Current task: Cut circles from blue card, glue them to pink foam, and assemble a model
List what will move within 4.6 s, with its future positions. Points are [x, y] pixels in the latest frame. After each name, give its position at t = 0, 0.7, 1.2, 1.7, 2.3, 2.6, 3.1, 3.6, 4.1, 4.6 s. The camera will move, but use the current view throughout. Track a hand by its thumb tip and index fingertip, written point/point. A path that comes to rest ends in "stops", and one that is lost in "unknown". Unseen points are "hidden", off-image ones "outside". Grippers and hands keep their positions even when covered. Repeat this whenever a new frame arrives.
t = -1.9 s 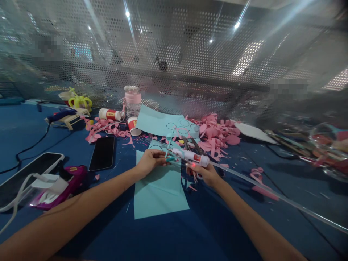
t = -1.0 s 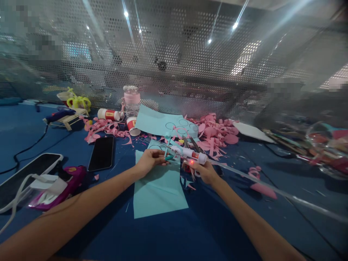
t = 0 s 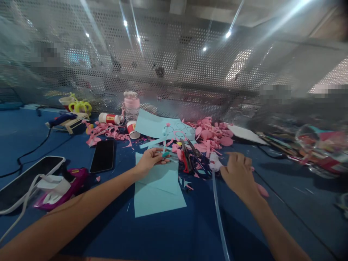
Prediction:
blue paper model with pink tip: [165, 142] [170, 144] [172, 143] [178, 142] [169, 143] stops
left hand: [167, 154]/[165, 151] [170, 156]/[164, 154] [169, 157]/[161, 150] [160, 150]/[156, 136] [160, 148]/[163, 143] [166, 147]/[166, 144] [168, 149]/[168, 146] stops
right hand: [220, 164]/[221, 156] [166, 154]/[166, 153] [169, 153]/[169, 152] [174, 152]/[173, 150] [166, 157]/[165, 155] [167, 158]/[167, 155] stops

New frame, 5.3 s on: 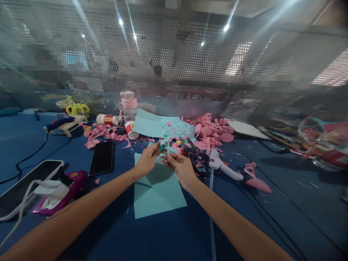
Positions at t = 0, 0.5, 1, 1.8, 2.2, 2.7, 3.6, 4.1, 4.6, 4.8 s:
blue paper model with pink tip: [169, 142] [169, 142] [167, 143] [164, 144] [154, 139] [163, 147] stops
left hand: [163, 149]/[167, 143] [163, 149]/[166, 144] [169, 154]/[165, 147] [169, 154]/[165, 154] [164, 147]/[164, 150] [170, 159]/[168, 163] [167, 157]/[165, 161] [169, 158]/[166, 162] stops
right hand: [167, 157]/[166, 155] [167, 156]/[166, 155] [164, 157]/[165, 157] [162, 159]/[163, 157] [174, 150]/[174, 153] [172, 151]/[175, 163] [174, 152]/[177, 163] [174, 152]/[179, 162] [171, 152]/[167, 157] [171, 153]/[167, 159]

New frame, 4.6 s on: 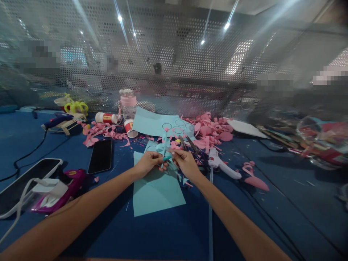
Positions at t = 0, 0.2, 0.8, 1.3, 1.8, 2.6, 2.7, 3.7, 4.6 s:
blue paper model with pink tip: [165, 146] [165, 147] [166, 146] [166, 146] [170, 149] [170, 147] [167, 145] [159, 140] [157, 141]
left hand: [168, 158]/[166, 163] [168, 158]/[166, 162] [168, 158]/[167, 162] [170, 160]/[167, 163] [170, 166]/[170, 164] [172, 164]/[169, 164] [170, 161]/[166, 160] [164, 154]/[162, 153] [163, 153]/[162, 152]
right hand: [171, 151]/[166, 156] [170, 151]/[166, 157] [172, 149]/[171, 155] [168, 152]/[163, 152] [166, 155]/[167, 157] [169, 151]/[167, 152] [172, 150]/[167, 150] [182, 145]/[182, 139] [214, 168]/[228, 153]

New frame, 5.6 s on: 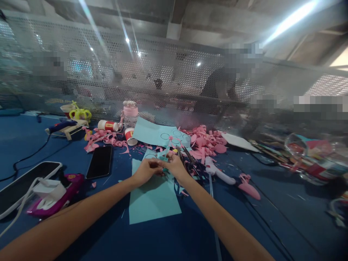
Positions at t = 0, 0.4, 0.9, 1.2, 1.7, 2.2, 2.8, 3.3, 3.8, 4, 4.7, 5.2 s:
white hot glue gun: [214, 169] [214, 169] [214, 169] [214, 169] [214, 169] [214, 169] [214, 169] [214, 169] [214, 169] [214, 169] [212, 151] [189, 167]
blue paper model with pink tip: [166, 152] [163, 150] [156, 147] [156, 147] [146, 151] [149, 150] [140, 147] [151, 153] [138, 150] stops
blue card with one drawn circle: [156, 181] [156, 181] [156, 181] [156, 181] [156, 181] [156, 181] [156, 181] [156, 181] [156, 181] [160, 175] [157, 173] [156, 175]
left hand: [166, 170]/[164, 168] [164, 167]/[161, 165] [161, 159]/[159, 158] [160, 159]/[157, 158] [150, 155]/[143, 151] [148, 156]/[142, 151] [141, 150]/[136, 142] [152, 159]/[151, 146] [152, 157]/[151, 154] [158, 162]/[160, 160] [159, 181]/[162, 172] [168, 220]/[170, 183]
right hand: [157, 161]/[162, 158] [154, 161]/[159, 155] [184, 159]/[188, 152] [184, 162]/[185, 154] [182, 164]/[183, 156] [184, 164]/[187, 157] [174, 170]/[177, 164] [192, 161]/[194, 160] [237, 191]/[241, 179] [222, 182]/[222, 171] [209, 154]/[200, 159] [187, 172]/[188, 180]

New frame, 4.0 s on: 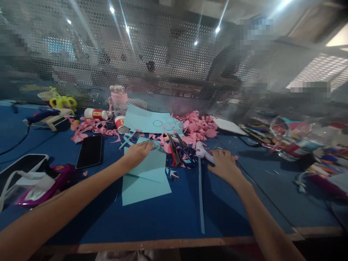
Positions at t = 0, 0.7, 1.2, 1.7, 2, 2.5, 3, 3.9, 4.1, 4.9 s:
white hot glue gun: [204, 153] [202, 135] [179, 151] [173, 156] [173, 156] [185, 148] hidden hidden hidden [202, 154]
blue paper model with pink tip: [129, 139] [129, 139] [129, 139] [129, 139] [129, 139] [129, 139] [131, 134] [140, 135] [148, 137] [153, 146]
left hand: [150, 149]/[152, 146] [151, 166]/[154, 158] [159, 199]/[161, 168] unknown
right hand: [210, 163]/[211, 153] [198, 138]/[190, 144] [177, 156]/[178, 163] [170, 163]/[170, 166] [170, 163]/[174, 167] [181, 153]/[182, 160] unknown

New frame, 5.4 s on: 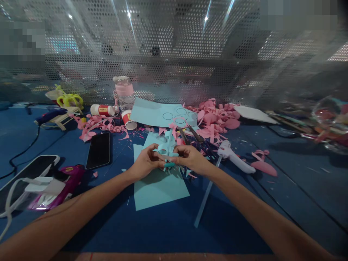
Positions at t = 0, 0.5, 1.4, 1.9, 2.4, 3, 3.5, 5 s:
white hot glue gun: [229, 153] [229, 153] [229, 153] [229, 153] [218, 153] [186, 154] [184, 152] [217, 147]
blue paper model with pink tip: [168, 145] [168, 145] [159, 138] [159, 138] [160, 135] stops
left hand: [170, 164]/[162, 152] [169, 165]/[163, 154] [162, 156]/[153, 143] [162, 156]/[159, 150] [161, 152]/[156, 149] [161, 152]/[157, 147] [161, 153]/[157, 148] [161, 153]/[159, 148]
right hand: [169, 159]/[176, 160] [169, 160]/[176, 161] [235, 154]/[242, 146] [231, 160]/[242, 152] unknown

